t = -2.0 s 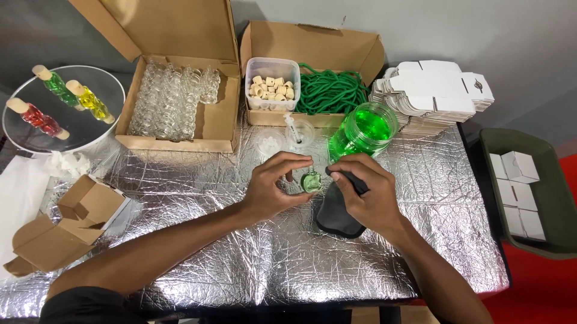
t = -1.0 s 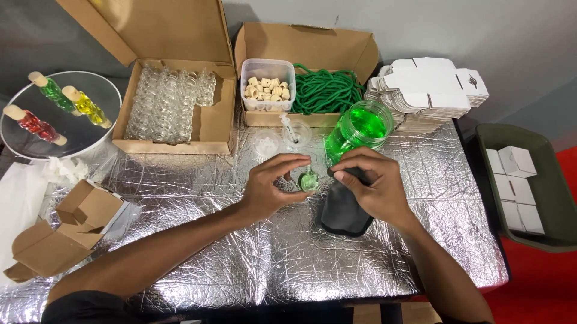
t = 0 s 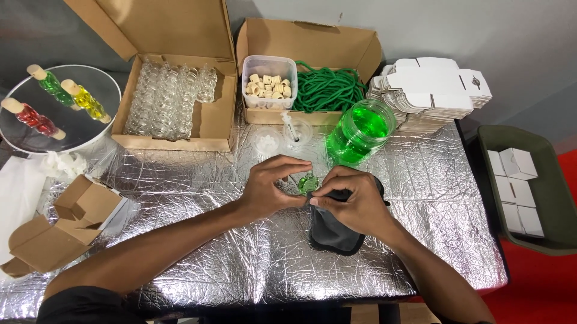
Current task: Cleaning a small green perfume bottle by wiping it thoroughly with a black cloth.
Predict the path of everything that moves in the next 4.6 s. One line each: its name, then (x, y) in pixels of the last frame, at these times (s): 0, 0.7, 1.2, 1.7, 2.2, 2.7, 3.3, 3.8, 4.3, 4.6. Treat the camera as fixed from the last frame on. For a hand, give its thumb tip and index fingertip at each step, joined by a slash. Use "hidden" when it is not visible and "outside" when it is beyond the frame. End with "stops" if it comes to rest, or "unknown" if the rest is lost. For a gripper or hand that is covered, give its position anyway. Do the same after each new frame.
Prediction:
left hand: (305, 194)/(309, 168) (307, 193)/(312, 167) (304, 194)/(308, 168) (307, 199)/(310, 172) (306, 197)/(310, 171) (308, 191)/(308, 162) (312, 194)/(313, 164) (309, 194)/(310, 165) (313, 197)/(309, 169) (312, 200)/(299, 175)
right hand: (313, 196)/(312, 195) (325, 188)/(326, 179) (312, 182)/(316, 177) (304, 191)/(306, 186) (311, 198)/(312, 195) (326, 184)/(328, 179) (324, 180)/(324, 178) (323, 188)/(322, 182) (331, 191)/(327, 181) (308, 194)/(304, 186)

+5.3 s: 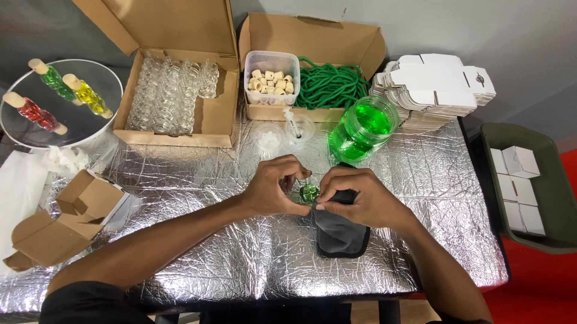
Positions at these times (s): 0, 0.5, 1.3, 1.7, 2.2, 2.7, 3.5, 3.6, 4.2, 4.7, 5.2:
small green perfume bottle: (308, 193) (311, 191) (309, 194) (310, 196) (310, 191) (304, 187) (309, 186) (307, 182) (307, 179) (305, 187) (308, 186)
black cloth: (342, 225) (347, 226) (341, 225) (342, 226) (340, 214) (326, 211) (337, 216) (339, 215) (342, 200) (334, 210) (339, 203)
left hand: (311, 208)/(299, 185) (313, 206)/(304, 182) (312, 209)/(305, 187) (311, 208)/(304, 186) (313, 202)/(305, 180) (312, 198)/(301, 176) (314, 199)/(299, 178) (312, 193)/(298, 175) (308, 191)/(300, 170) (311, 196)/(303, 177) (312, 198)/(301, 178)
right hand: (319, 207)/(322, 205) (329, 199)/(328, 198) (316, 203)/(316, 200) (320, 199)/(320, 198) (332, 179)/(331, 175) (315, 179)/(312, 176) (323, 183)/(319, 187) (321, 180)/(314, 184) (337, 175)/(335, 159) (313, 190)/(304, 184) (322, 173)/(315, 170)

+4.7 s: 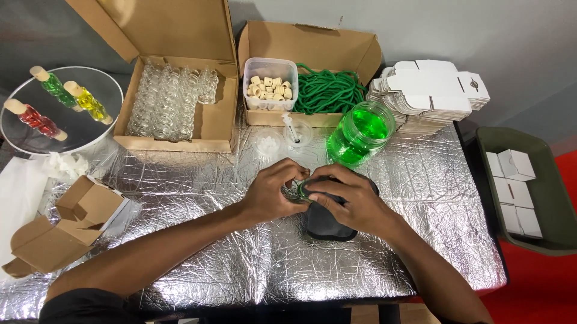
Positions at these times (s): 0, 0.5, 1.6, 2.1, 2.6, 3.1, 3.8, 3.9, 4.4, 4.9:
small green perfume bottle: (304, 191) (308, 190) (306, 203) (307, 208) (308, 206) (311, 205) (305, 205) (304, 206) (307, 204) (308, 195)
left hand: (310, 200)/(302, 181) (311, 202)/(300, 182) (312, 215)/(303, 190) (308, 221)/(298, 197) (309, 219)/(299, 196) (312, 219)/(304, 196) (310, 214)/(302, 193) (309, 216)/(301, 195) (312, 216)/(300, 195) (311, 207)/(303, 184)
right hand: (312, 194)/(304, 188) (321, 177)/(314, 174) (317, 199)/(317, 208) (315, 199)/(316, 205) (317, 194)/(312, 199) (321, 184)/(317, 188) (312, 201)/(309, 204) (312, 202)/(308, 207) (313, 200)/(312, 201) (319, 187)/(316, 187)

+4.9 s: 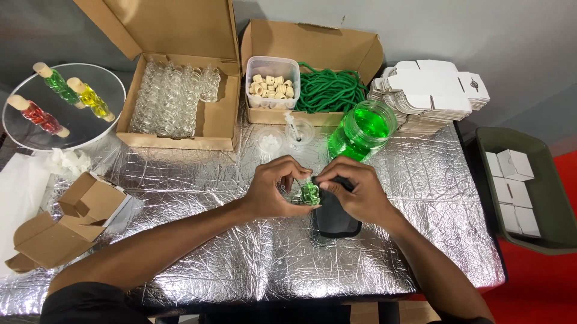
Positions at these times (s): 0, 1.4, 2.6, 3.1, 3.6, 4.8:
small green perfume bottle: (310, 193) (304, 182) (307, 191) (309, 187) (317, 193) (314, 183)
left hand: (314, 204)/(305, 181) (309, 196)/(294, 176) (312, 204)/(300, 182) (314, 199)/(302, 178) (320, 211)/(321, 173) (314, 197)/(311, 167)
right hand: (321, 184)/(319, 184) (317, 195)/(316, 203) (322, 201)/(311, 203) (326, 204)/(319, 189) (327, 190)/(315, 184) (329, 185)/(321, 172)

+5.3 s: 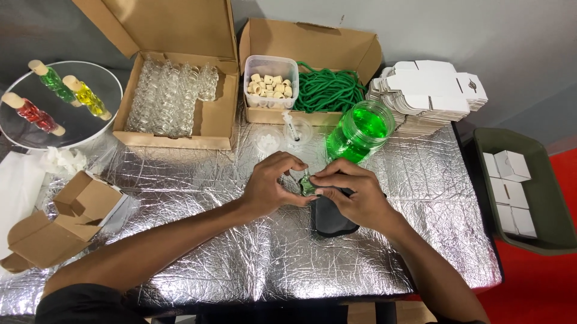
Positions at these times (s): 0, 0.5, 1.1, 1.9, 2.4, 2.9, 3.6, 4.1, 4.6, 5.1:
black cloth: (334, 211) (338, 210) (339, 207) (340, 208) (340, 209) (340, 206) (345, 208) (346, 207) (348, 207) (341, 211)
left hand: (309, 198)/(303, 170) (309, 195)/(298, 169) (310, 209)/(305, 182) (310, 210)/(303, 183) (310, 203)/(303, 180) (309, 204)/(303, 178) (307, 208)/(302, 182) (308, 207)/(304, 182) (311, 208)/(303, 180) (310, 200)/(297, 178)
right hand: (317, 188)/(310, 181) (320, 198)/(311, 197) (321, 184)/(310, 184) (316, 190)/(306, 194) (319, 186)/(312, 188) (321, 179)/(313, 180) (316, 209)/(313, 214) (314, 211)/(310, 216) (321, 210)/(312, 214) (316, 191)/(313, 184)

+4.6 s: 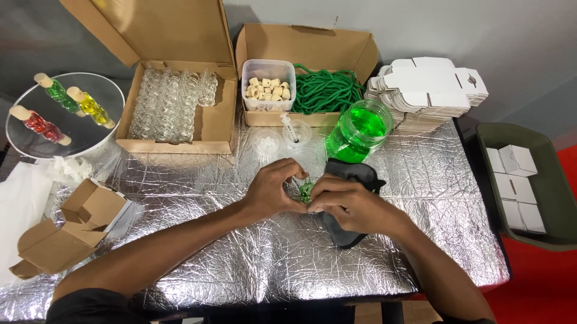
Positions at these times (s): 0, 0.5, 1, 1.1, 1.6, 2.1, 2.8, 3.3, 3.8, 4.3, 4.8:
black cloth: (346, 207) (339, 212) (338, 217) (337, 218) (342, 223) (338, 223) (340, 226) (341, 220) (347, 226) (342, 222) (339, 219)
right hand: (320, 210)/(311, 215) (314, 192)/(311, 185) (309, 195)/(308, 190) (312, 194)/(311, 189) (319, 197)/(316, 194) (320, 195)/(320, 188) (307, 198)/(301, 194) (315, 188)/(313, 182) (318, 198)/(317, 194) (322, 181)/(313, 179) (327, 183)/(322, 179)

